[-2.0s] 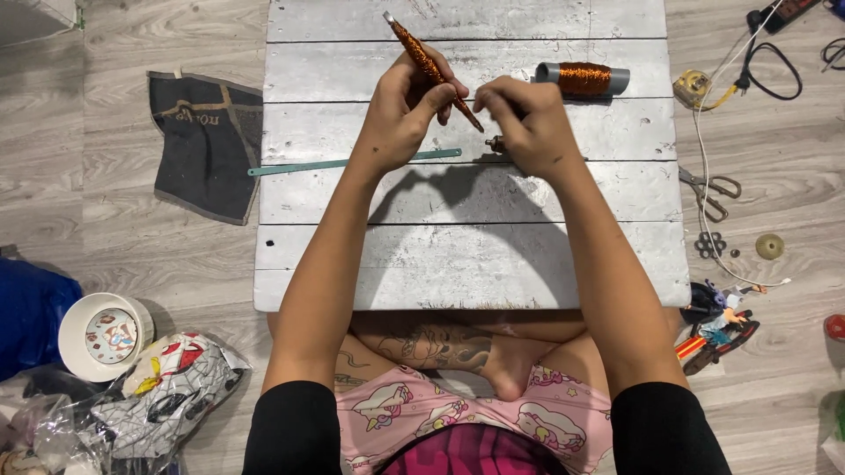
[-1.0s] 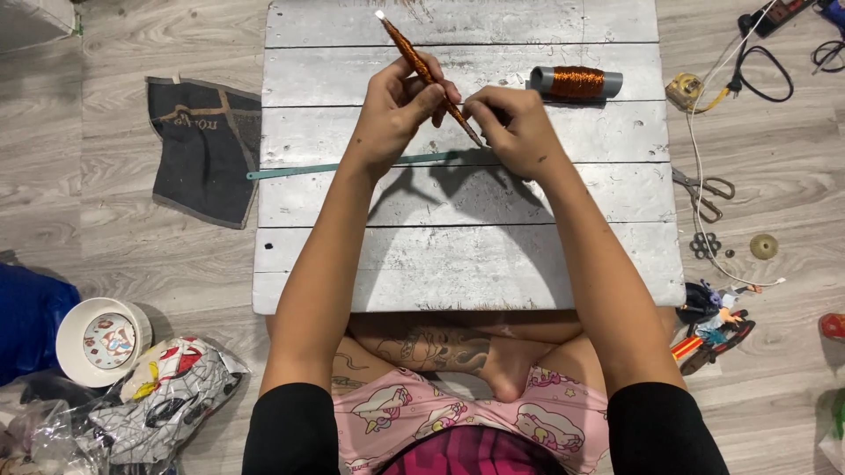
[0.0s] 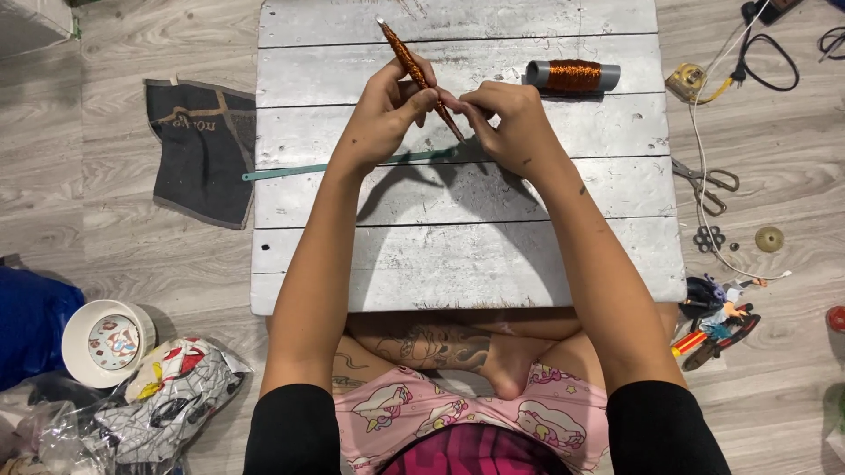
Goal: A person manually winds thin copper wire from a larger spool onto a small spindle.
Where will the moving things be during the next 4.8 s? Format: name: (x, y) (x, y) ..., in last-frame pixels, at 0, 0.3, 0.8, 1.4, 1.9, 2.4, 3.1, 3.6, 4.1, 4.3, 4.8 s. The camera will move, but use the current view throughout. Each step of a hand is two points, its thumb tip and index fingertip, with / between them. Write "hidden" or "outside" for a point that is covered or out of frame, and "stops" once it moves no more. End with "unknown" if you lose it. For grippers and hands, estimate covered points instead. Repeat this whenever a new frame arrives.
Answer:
thin copper-wound spindle: (421, 79) (424, 73) (421, 66) (419, 67) (421, 66) (422, 61) outside outside outside outside outside
bulbous copper wire spool on a metal shaft: (529, 147) (529, 147) (529, 147) (529, 147) (529, 147) (535, 137) (549, 167) (615, 128) (632, 115) (647, 160) (640, 137)
left hand: (441, 90)/(434, 81) (429, 75)/(427, 66) (428, 64)/(422, 59) (427, 66)/(419, 61) (426, 62)/(421, 59) (427, 58)/(422, 53) outside outside outside outside outside
right hand: (452, 108)/(450, 109) (456, 110)/(455, 117) (527, 453)/(483, 447) (477, 292)/(456, 264) (557, 178)/(571, 159) (563, 158)/(557, 162) (574, 172)/(551, 178) (618, 162)/(595, 164) (646, 151)/(626, 158) (676, 166)/(680, 200) (677, 156)/(662, 153)

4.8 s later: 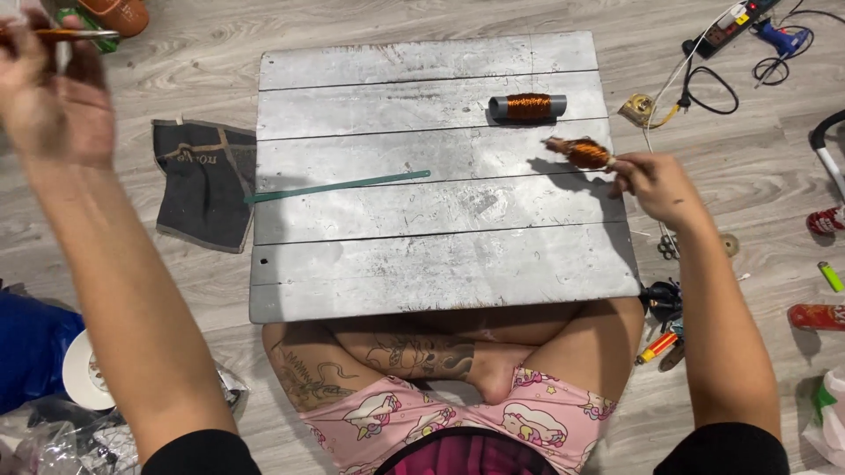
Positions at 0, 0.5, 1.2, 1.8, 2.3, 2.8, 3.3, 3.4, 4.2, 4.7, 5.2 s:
thin copper-wound spindle: (46, 34) (319, 72) (382, 105) (386, 113) (388, 119) (386, 123) (387, 122) (379, 113) (387, 116) (390, 116) (378, 115)
bulbous copper wire spool on a metal shaft: (586, 154) (544, 161) stops
left hand: (27, 27)/(12, 17) (323, 71)/(321, 62) (393, 102)/(390, 102) (385, 112)/(378, 108) (390, 117)/(385, 111) (384, 119)/(380, 111) (386, 119)/(383, 112) (379, 110)/(375, 104) (402, 122)/(398, 117) (406, 125)/(402, 120) (380, 111)/(377, 108)
right hand: (620, 169)/(609, 168) (575, 164)/(571, 149) (418, 150)/(418, 156) (422, 165)/(412, 170) (429, 160)/(420, 171) (429, 175)/(417, 169) (436, 152)/(430, 156) (413, 173)/(408, 178) (436, 147)/(431, 157) (427, 162)/(420, 172) (413, 170)/(405, 176)

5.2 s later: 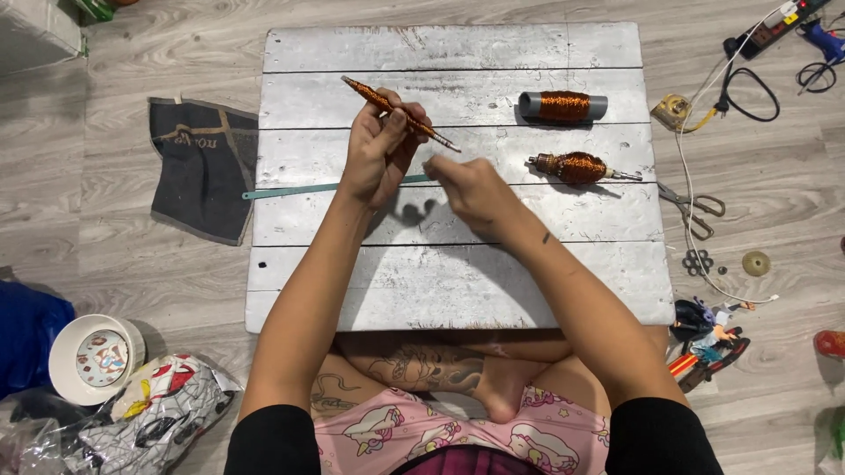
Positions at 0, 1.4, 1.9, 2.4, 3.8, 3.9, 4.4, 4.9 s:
thin copper-wound spindle: (400, 113) (400, 110) (414, 135) (415, 124) (405, 118) (413, 131) (396, 111) (409, 125)
left hand: (402, 110)/(398, 105) (404, 110)/(401, 103) (433, 147)/(430, 138) (432, 132)/(428, 136) (425, 132)/(424, 129) (432, 146)/(430, 145) (415, 115)/(409, 110) (420, 138)/(421, 129)
right hand: (435, 178)/(425, 184) (438, 177)/(429, 180) (465, 141)/(465, 154) (446, 165)/(440, 176) (439, 170)/(433, 178) (460, 153)/(454, 159) (425, 176)/(426, 187) (443, 161)/(447, 175)

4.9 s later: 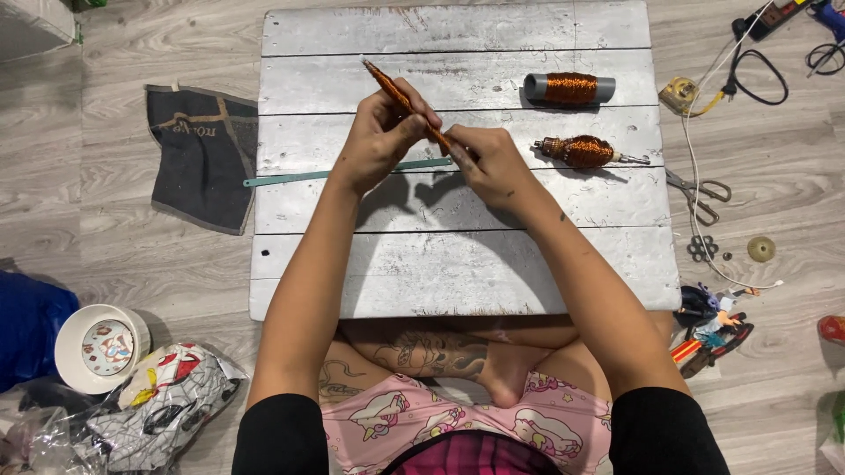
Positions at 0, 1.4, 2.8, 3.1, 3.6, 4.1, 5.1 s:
thin copper-wound spindle: (413, 108) (379, 85) (420, 111) (428, 123) (413, 99) (416, 106) (421, 104)
left hand: (424, 121)/(425, 112) (396, 83)/(392, 79) (437, 122)/(437, 122) (447, 134)/(442, 128) (430, 108)/(433, 101) (423, 113)/(417, 105) (441, 111)/(434, 105)
right hand: (447, 146)/(451, 160) (432, 169)/(429, 175) (476, 127)/(469, 126) (476, 117)/(468, 119) (455, 148)/(446, 144) (452, 150)/(434, 124) (465, 130)/(457, 131)

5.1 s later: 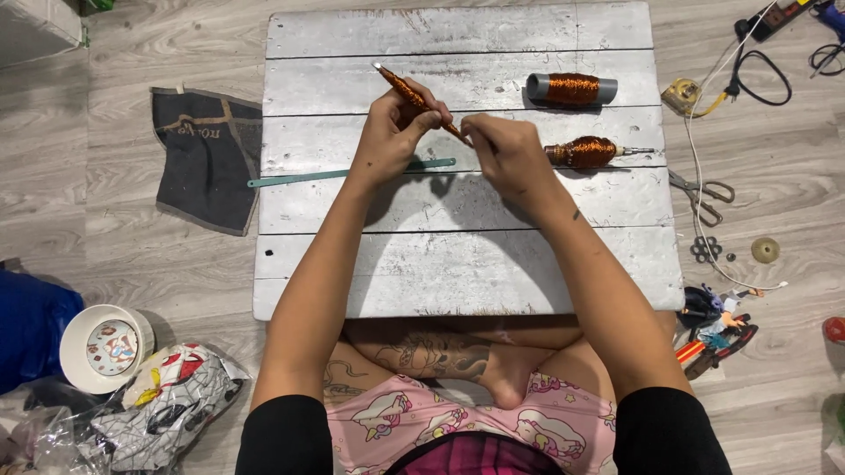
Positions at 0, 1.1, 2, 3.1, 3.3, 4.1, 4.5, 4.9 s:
thin copper-wound spindle: (422, 106) (423, 102) (421, 97) (446, 82) (452, 74) (442, 90) (445, 86) (439, 92)
left hand: (443, 113)/(436, 107) (427, 103)/(425, 93) (428, 96)/(424, 93) (471, 82)/(476, 97) (487, 89)/(477, 96) (475, 92)/(474, 109) (482, 93)/(481, 98) (459, 91)/(465, 88)
right hand: (466, 131)/(459, 132) (447, 141)/(441, 141) (450, 140)/(457, 147) (474, 121)/(466, 111) (483, 104)/(476, 96) (490, 104)/(485, 96) (489, 106)/(479, 103) (466, 116)/(457, 110)

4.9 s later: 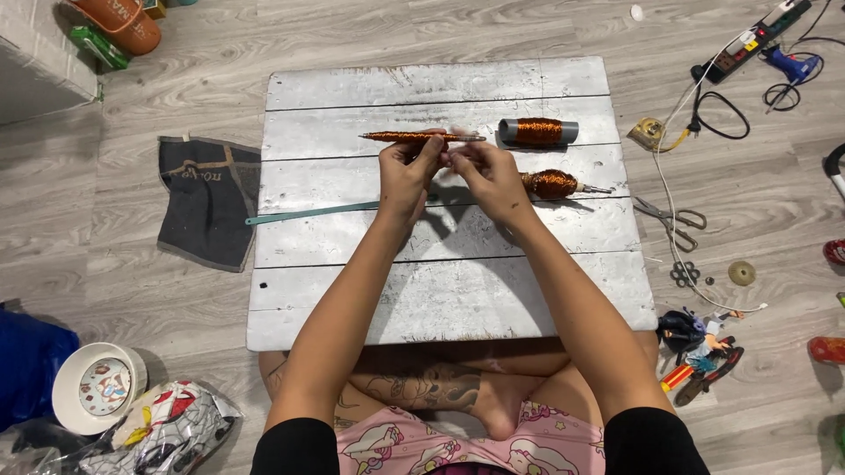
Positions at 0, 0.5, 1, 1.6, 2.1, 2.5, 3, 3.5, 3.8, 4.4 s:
thin copper-wound spindle: (422, 137) (407, 129) (419, 124) (429, 137) (424, 135) (410, 126) (431, 143) (407, 125) (424, 143) (411, 127)
left hand: (440, 136)/(445, 134) (426, 127)/(430, 120) (431, 134)/(431, 113) (430, 139)/(438, 123) (424, 132)/(422, 122) (422, 122)/(410, 120) (447, 151)/(441, 141) (421, 130)/(410, 119) (443, 154)/(431, 140) (428, 131)/(415, 122)
right hand: (445, 157)/(438, 152) (443, 168)/(437, 166) (461, 146)/(451, 149) (465, 147)/(458, 150) (467, 146)/(451, 152) (446, 169)/(433, 174) (478, 140)/(463, 148) (433, 180)/(426, 175) (469, 147)/(460, 149) (441, 173)/(431, 170)

